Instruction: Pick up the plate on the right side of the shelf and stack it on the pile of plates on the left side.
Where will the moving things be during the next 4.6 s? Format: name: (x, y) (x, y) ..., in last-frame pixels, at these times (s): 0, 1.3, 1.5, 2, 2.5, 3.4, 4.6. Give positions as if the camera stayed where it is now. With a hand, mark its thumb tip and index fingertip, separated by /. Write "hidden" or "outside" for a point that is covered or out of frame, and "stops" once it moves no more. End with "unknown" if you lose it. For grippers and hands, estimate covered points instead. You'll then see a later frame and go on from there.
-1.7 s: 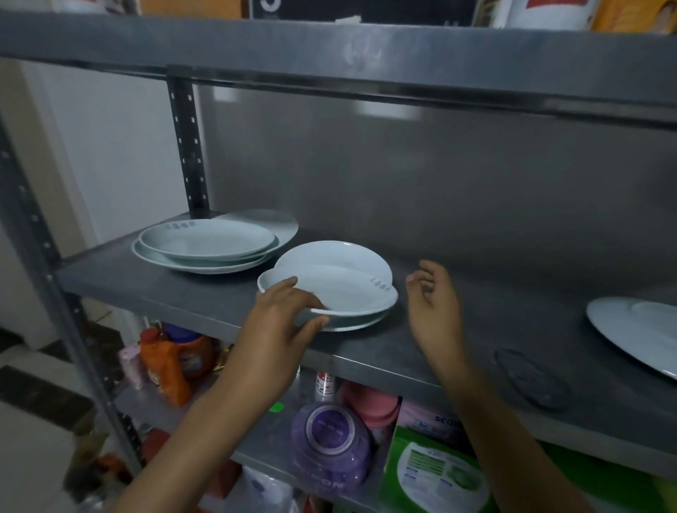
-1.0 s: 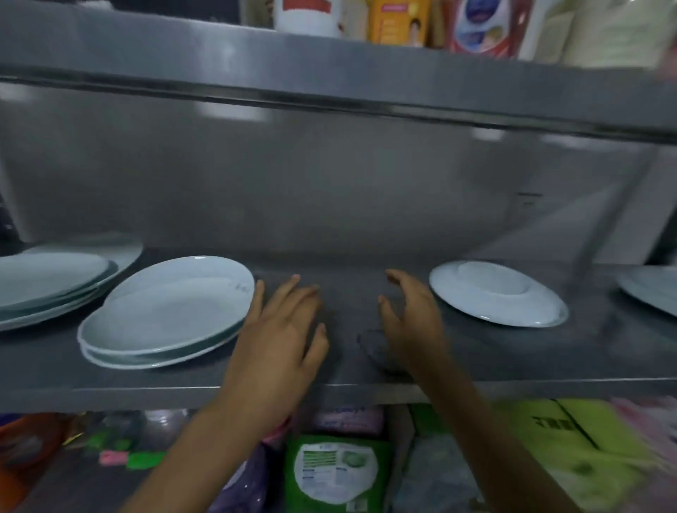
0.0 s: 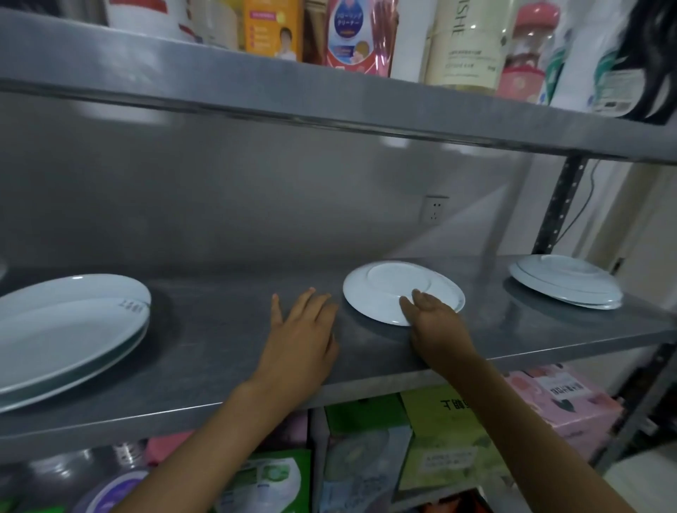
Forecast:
pale blue plate: (402, 291) (222, 209) (132, 222) outside outside outside outside
pale blue plate: hidden (379, 297) (379, 297) (379, 297) (379, 297) (379, 297) (404, 288)
left hand: (324, 343)/(328, 310) (209, 298)/(208, 254) (122, 292)/(120, 263) outside outside (86, 253)/(99, 254) (333, 309)/(331, 324)
right hand: (423, 327)/(410, 298) (255, 235)/(259, 225) (178, 247)/(187, 236) outside (77, 238)/(55, 237) (210, 274)/(202, 261) (391, 316)/(397, 282)

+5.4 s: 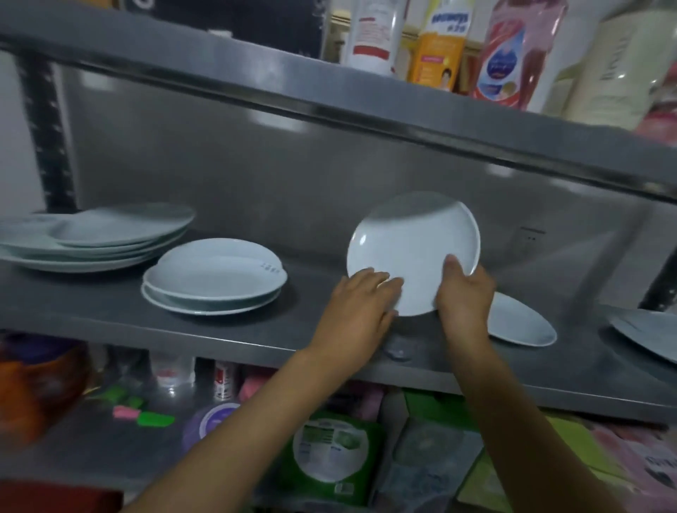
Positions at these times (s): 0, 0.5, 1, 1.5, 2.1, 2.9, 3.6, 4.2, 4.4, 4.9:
pale blue plate: (414, 252) (322, 235) (252, 228) (240, 248) (231, 247) (244, 251) stops
pale blue plate: (515, 318) (515, 318) (515, 318) (515, 318) (515, 318) (511, 310) (485, 246) (255, 221) (176, 188) (4, 181)
left hand: (391, 308)/(397, 281) (293, 302)/(315, 286) (244, 249)/(248, 251) (230, 276)/(233, 274) (279, 269)/(275, 277) (432, 317)/(421, 282) (408, 273)/(410, 238) (257, 240)/(251, 241) (201, 226)/(195, 227) (39, 218)/(30, 218)
right hand: (454, 255)/(448, 253) (352, 253)/(351, 249) (331, 266)/(340, 251) (323, 285)/(337, 268) (369, 293)/(378, 270) (506, 350)/(495, 339) (461, 283)/(458, 270) (320, 245)/(310, 225) (285, 239)/(271, 214) (257, 243)/(256, 223)

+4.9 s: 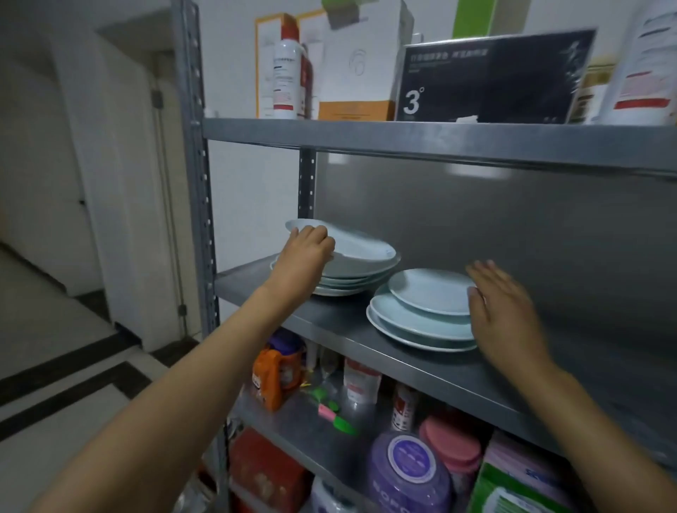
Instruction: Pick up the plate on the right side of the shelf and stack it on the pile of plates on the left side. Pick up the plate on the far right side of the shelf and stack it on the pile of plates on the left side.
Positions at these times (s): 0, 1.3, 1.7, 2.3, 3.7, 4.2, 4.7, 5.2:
pale blue plate: (342, 241) (324, 258) (337, 256) stops
left hand: (320, 258)/(319, 259) (331, 264)/(333, 268) (444, 275)/(449, 242) outside outside outside outside outside
right hand: (474, 290)/(470, 270) (423, 272)/(422, 255) (489, 292)/(486, 269) outside outside outside outside outside

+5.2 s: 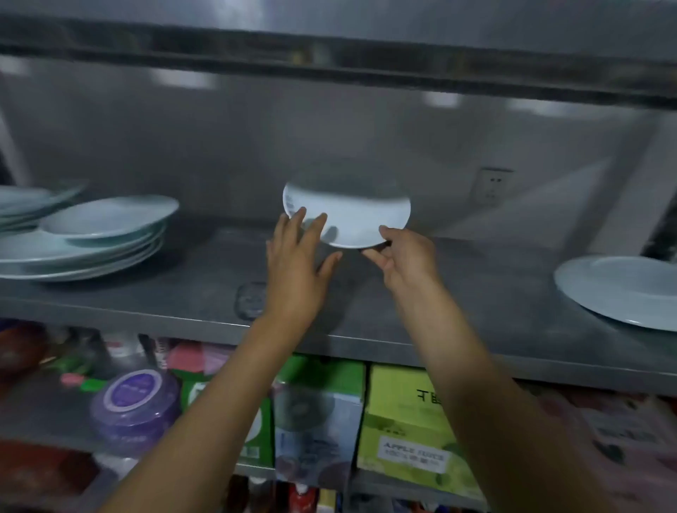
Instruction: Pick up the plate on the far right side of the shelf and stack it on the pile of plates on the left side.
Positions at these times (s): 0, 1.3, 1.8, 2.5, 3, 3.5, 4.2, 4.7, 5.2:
pale blue plate: (346, 204) (72, 226) (73, 228) (66, 230) stops
pale blue plate: (629, 289) (629, 289) (629, 289) (629, 289) (629, 289) (658, 292) (654, 269) (533, 211) (334, 168)
left hand: (337, 252)/(324, 217) (45, 222)/(38, 219) (33, 249)/(24, 269) (272, 261)/(282, 224) (453, 282)/(459, 243) (470, 277)/(461, 228) (463, 273)/(457, 244) (458, 271)/(459, 251) (351, 242)/(346, 207)
right hand: (376, 233)/(378, 224) (218, 275)/(230, 281) (223, 275)/(232, 274) (341, 264)/(345, 232) (561, 310)/(568, 275) (645, 329)/(632, 305) (660, 290)/(644, 259) (582, 235)/(569, 207) (381, 217)/(378, 197)

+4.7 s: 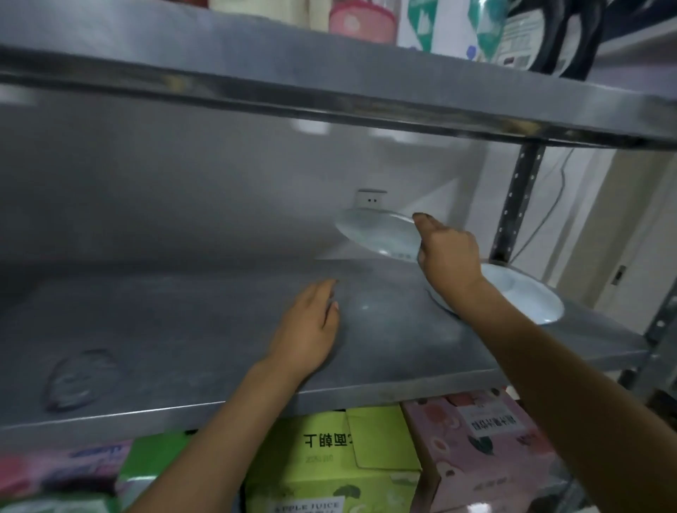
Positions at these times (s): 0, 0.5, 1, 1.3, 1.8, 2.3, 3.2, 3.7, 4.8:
pale blue plate: (389, 235) (158, 208) outside outside outside outside outside stops
pale blue plate: (508, 292) (508, 292) (508, 292) (508, 292) (508, 292) (508, 292) (508, 292) (508, 292) (454, 279)
left hand: (331, 301)/(332, 278) (206, 286)/(196, 247) outside outside outside outside outside/(10, 261) (331, 300)/(326, 279) (352, 288)/(353, 291)
right hand: (434, 252)/(421, 228) (240, 254)/(232, 233) outside outside outside outside (96, 291)/(98, 269) (401, 305)/(400, 280) (467, 301)/(452, 278)

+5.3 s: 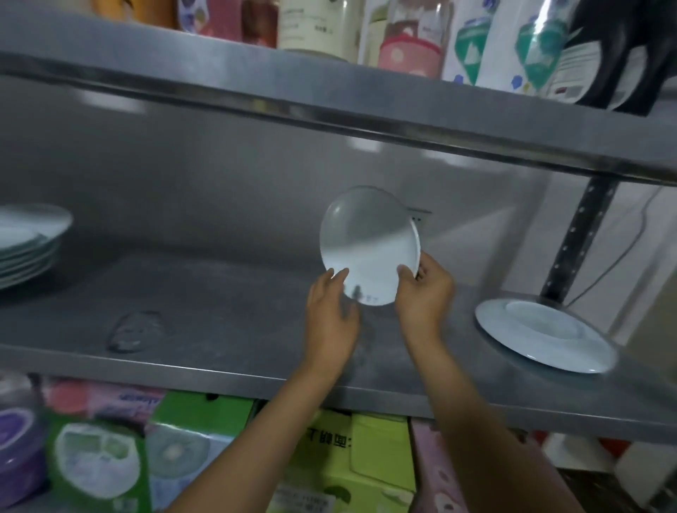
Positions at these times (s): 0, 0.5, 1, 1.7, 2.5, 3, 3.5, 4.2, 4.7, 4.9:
pale blue plate: (370, 245) (227, 226) (20, 182) outside outside outside hidden hidden hidden hidden
pale blue plate: (545, 333) (545, 333) (545, 333) (545, 333) (545, 333) (545, 333) (545, 333) (537, 330) (532, 330) (531, 325)
left hand: (351, 305)/(347, 268) (217, 277)/(209, 262) outside outside (11, 237)/(23, 219) (230, 287)/(240, 254) (417, 325)/(420, 289) (441, 322)/(434, 298) stops
right hand: (403, 271)/(398, 259) (257, 253)/(265, 240) (106, 204)/(91, 208) (132, 275)/(140, 265) (139, 282)/(149, 267) (294, 297)/(300, 268) (475, 343)/(497, 317) (529, 355)/(530, 314) (542, 366)/(541, 323) (551, 355)/(550, 318)

